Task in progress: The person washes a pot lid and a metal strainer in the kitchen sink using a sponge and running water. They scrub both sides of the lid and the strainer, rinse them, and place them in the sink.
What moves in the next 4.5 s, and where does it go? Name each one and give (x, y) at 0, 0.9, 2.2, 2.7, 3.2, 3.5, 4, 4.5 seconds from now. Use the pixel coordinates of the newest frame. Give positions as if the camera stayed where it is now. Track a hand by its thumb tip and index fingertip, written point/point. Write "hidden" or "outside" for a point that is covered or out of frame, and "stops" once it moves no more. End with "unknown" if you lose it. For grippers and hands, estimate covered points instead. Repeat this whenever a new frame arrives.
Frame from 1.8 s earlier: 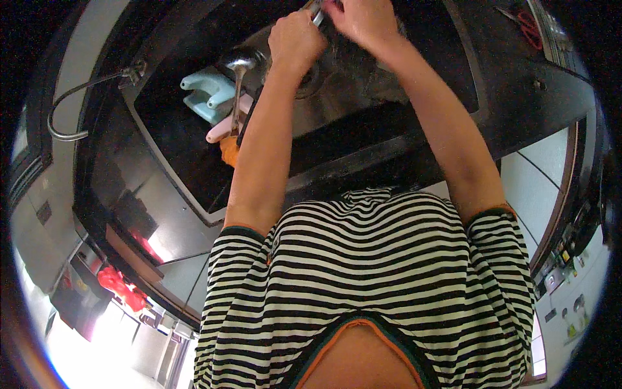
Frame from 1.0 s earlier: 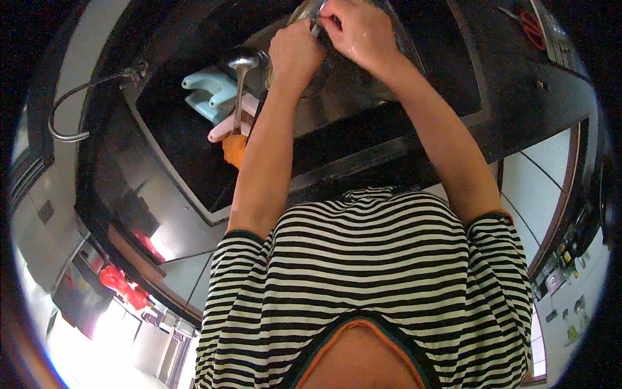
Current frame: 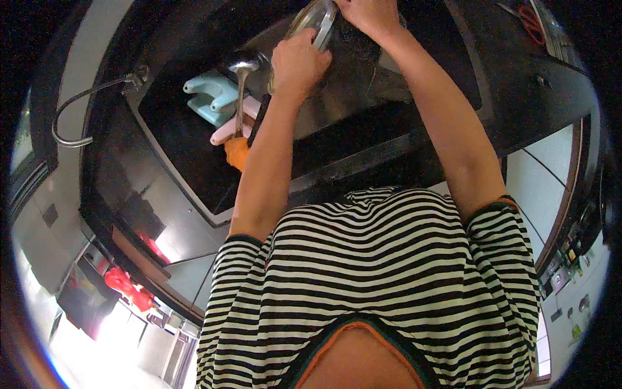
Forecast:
round metal pot lid: (315, 29) (309, 39) (318, 31) (311, 33) (320, 38) (314, 43) (319, 37) (312, 44)
small steel wool scourer: hidden (306, 18) hidden (312, 43) (321, 28) (327, 20) (318, 24) (308, 28)
left hand: (322, 50)/(314, 38) (320, 50)/(307, 40) (328, 45)/(315, 36) (330, 48)/(316, 41) (334, 55)/(317, 50) (333, 59)/(311, 57) (329, 53)/(310, 50) (324, 56)/(306, 53)
right hand: outside (319, 16)/(330, 12) (330, 7)/(335, 8) (325, 27)/(329, 27) (335, 10)/(341, 9) (336, 14)/(340, 11) outside (321, 16)/(324, 12)

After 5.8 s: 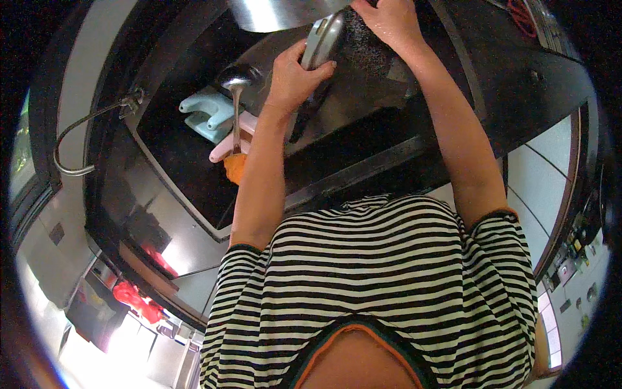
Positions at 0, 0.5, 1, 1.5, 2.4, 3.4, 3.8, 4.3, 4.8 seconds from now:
round metal pot lid: (323, 45) (321, 51) (326, 43) (324, 49) (325, 31) (319, 47) (307, 53) (308, 50) (301, 56)
small steel wool scourer: hidden (317, 42) (322, 15) (321, 20) outside (328, 5) (315, 19) (317, 14) (320, 12)
left hand: (337, 64)/(318, 47) (337, 55)/(318, 40) (335, 56)/(320, 45) (342, 54)/(328, 44) (336, 50)/(319, 35) (328, 63)/(305, 62) (321, 63)/(299, 61) (322, 65)/(300, 60) (320, 62)/(298, 54)
right hand: outside (330, 31)/(332, 26) (331, 10)/(336, 12) (337, 23)/(345, 26) outside outside (317, 12)/(323, 8) (324, 15)/(326, 8) (319, 25)/(320, 19)

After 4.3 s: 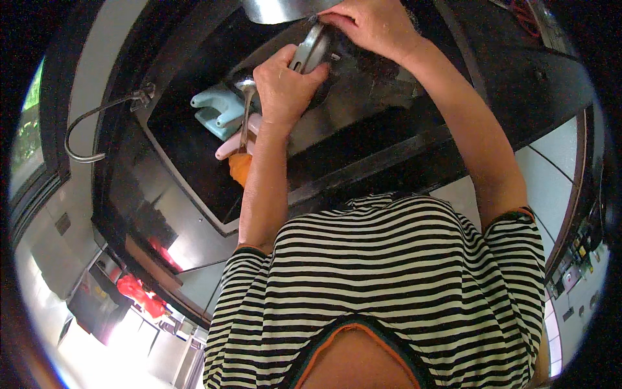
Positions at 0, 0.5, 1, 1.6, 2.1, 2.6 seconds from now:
round metal pot lid: (310, 53) (304, 58) (316, 53) (307, 57) (295, 65) (305, 59)
small steel wool scourer: (317, 18) (320, 16) (323, 14) (314, 21) (294, 41) (308, 22)
left hand: (324, 66)/(303, 61) (322, 64)/(302, 56) (327, 68)/(307, 62) (320, 69)/(298, 68) (314, 70)/(294, 68) (317, 75)/(295, 75)
right hand: (324, 19)/(325, 13) (319, 29)/(319, 23) (332, 15)/(335, 11) (323, 21)/(323, 16) (312, 31)/(309, 26) (317, 20)/(318, 16)

